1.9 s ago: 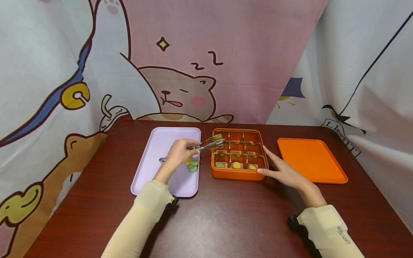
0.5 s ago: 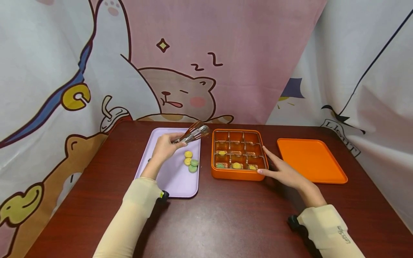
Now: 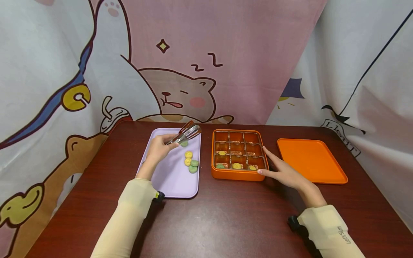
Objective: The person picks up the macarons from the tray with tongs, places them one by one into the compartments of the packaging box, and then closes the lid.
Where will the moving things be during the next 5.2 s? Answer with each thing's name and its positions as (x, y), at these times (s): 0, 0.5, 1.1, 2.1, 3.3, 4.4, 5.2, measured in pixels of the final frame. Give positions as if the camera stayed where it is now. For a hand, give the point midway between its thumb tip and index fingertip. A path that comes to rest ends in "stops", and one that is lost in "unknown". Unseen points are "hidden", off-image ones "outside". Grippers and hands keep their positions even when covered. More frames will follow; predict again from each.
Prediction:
metal tongs: (176, 140) (172, 143) (170, 146) (168, 150) (174, 146) (186, 141) (196, 140)
green macaron: (185, 143) (185, 143) (185, 143) (186, 142) (193, 137) (206, 133) (218, 132)
left hand: (182, 139) (178, 142) (175, 145) (174, 149) (181, 146) (194, 141) (204, 139)

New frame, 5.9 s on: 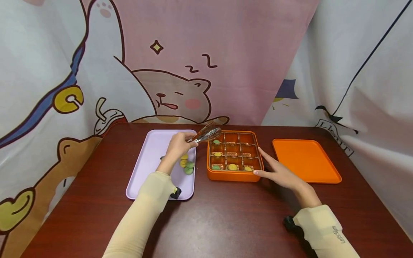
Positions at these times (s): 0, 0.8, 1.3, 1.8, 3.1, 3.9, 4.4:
metal tongs: (194, 141) (180, 144) (171, 147) (166, 151) (161, 159) (159, 160) (158, 157)
left hand: (202, 140) (187, 143) (178, 147) (173, 151) (168, 159) (166, 159) (166, 157)

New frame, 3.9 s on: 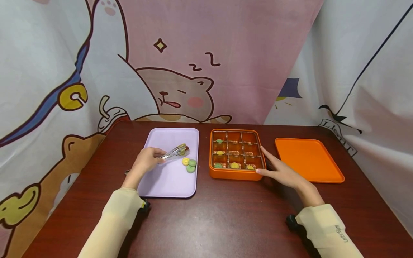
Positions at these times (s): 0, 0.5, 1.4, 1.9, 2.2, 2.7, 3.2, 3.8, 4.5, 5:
metal tongs: (162, 158) (161, 155) (173, 146) (191, 144) (199, 146) (205, 148) (208, 149) (202, 147) (173, 152) (162, 158)
yellow macaron: (183, 151) (182, 149) (195, 139) (213, 137) (222, 140) (229, 142) (232, 144) (235, 153) stops
left hand: (169, 157) (168, 155) (182, 145) (199, 143) (207, 145) (215, 147) (217, 147) (210, 145) (182, 151) (170, 158)

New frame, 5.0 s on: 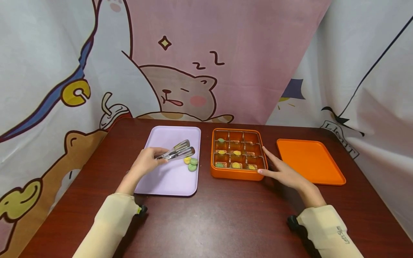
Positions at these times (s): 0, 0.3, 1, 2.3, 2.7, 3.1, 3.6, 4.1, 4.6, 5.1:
metal tongs: (164, 156) (160, 159) (159, 162) (163, 152) (170, 150) (178, 146) (192, 141) (204, 138) (212, 138) (212, 140)
yellow macaron: (187, 160) (187, 160) (187, 160) (187, 148) (193, 145) (202, 141) (216, 135) (228, 133) (235, 133) (235, 136)
left hand: (172, 156) (169, 159) (167, 163) (171, 153) (178, 149) (188, 145) (201, 140) (214, 137) (221, 137) (221, 138)

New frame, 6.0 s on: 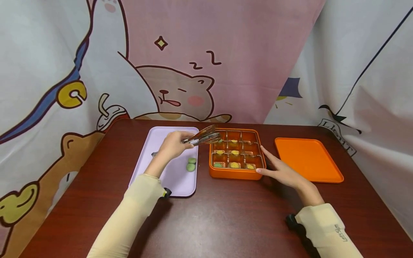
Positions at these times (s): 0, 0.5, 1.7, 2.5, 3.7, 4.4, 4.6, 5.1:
metal tongs: (190, 141) (172, 150) (165, 160) (166, 155) (199, 143) (220, 146) stops
green macaron: (192, 161) (192, 161) (191, 155) (190, 151) (225, 139) (245, 143) (247, 145) (248, 145)
left hand: (198, 140) (180, 150) (174, 160) (175, 155) (209, 143) (230, 145) (232, 145) (233, 146)

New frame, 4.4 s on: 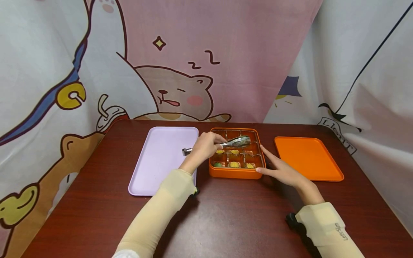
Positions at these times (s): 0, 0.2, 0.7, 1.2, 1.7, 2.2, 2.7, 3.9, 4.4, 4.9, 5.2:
metal tongs: (219, 145) (222, 146) (222, 147) (223, 147) (218, 145) (196, 145) (174, 152) (163, 167) (163, 166) (162, 165) (162, 162)
green macaron: (245, 143) (247, 144) (247, 145) (249, 153) stops
left hand: (229, 144) (231, 145) (233, 145) (233, 146) (227, 144) (205, 145) (183, 153) (172, 167) (171, 166) (171, 165) (172, 162)

